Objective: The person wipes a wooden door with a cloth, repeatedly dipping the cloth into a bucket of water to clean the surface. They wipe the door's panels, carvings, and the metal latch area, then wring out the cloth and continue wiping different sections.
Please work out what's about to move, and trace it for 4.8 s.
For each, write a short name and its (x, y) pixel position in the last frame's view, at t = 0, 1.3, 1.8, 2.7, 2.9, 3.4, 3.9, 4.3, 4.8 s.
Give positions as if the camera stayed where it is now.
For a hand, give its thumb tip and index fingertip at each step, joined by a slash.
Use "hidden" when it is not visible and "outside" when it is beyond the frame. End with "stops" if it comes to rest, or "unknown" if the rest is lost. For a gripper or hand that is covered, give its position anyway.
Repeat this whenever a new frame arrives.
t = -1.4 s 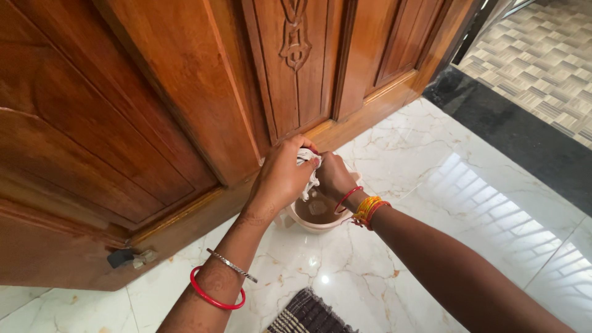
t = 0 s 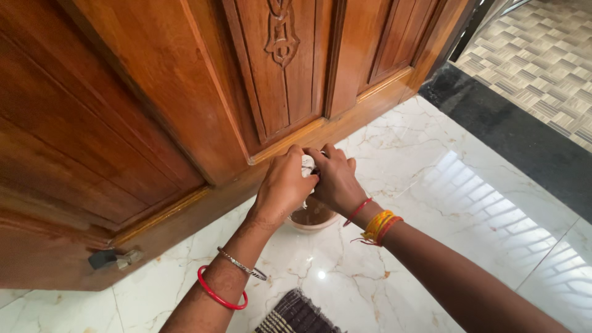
white and maroon cloth: (309, 170) (302, 157) (296, 155) (295, 79) (280, 66) outside outside hidden hidden
left hand: (316, 178)/(304, 158) (305, 166)/(297, 148) (300, 164)/(294, 145) (293, 72)/(286, 47) (263, 38)/outside outside unknown
right hand: (310, 188)/(303, 152) (300, 162)/(296, 155) (296, 162)/(292, 149) (306, 54)/(288, 25) (286, 23)/outside outside unknown

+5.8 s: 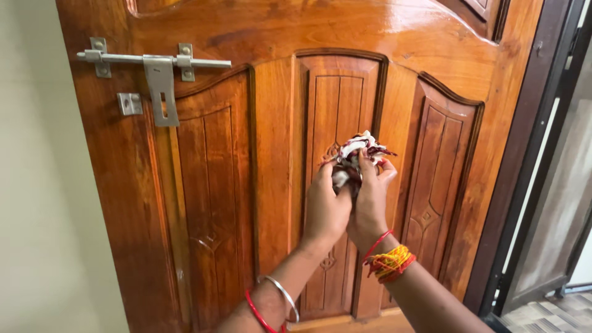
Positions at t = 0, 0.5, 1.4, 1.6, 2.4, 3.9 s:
white and maroon cloth: (356, 159) (347, 135) (364, 68) (346, 68) (343, 63) (300, 145)
left hand: (349, 180)/(344, 164) (332, 143)/(333, 133) (277, 138)/(286, 79) (279, 143)/(286, 79) (279, 146)/(279, 76) (270, 136)/(275, 81)
right hand: (365, 155)/(375, 154) (350, 129)/(362, 119) (362, 83)/(373, 67) (343, 78)/(347, 60) (344, 78)/(343, 56) (299, 161)/(288, 138)

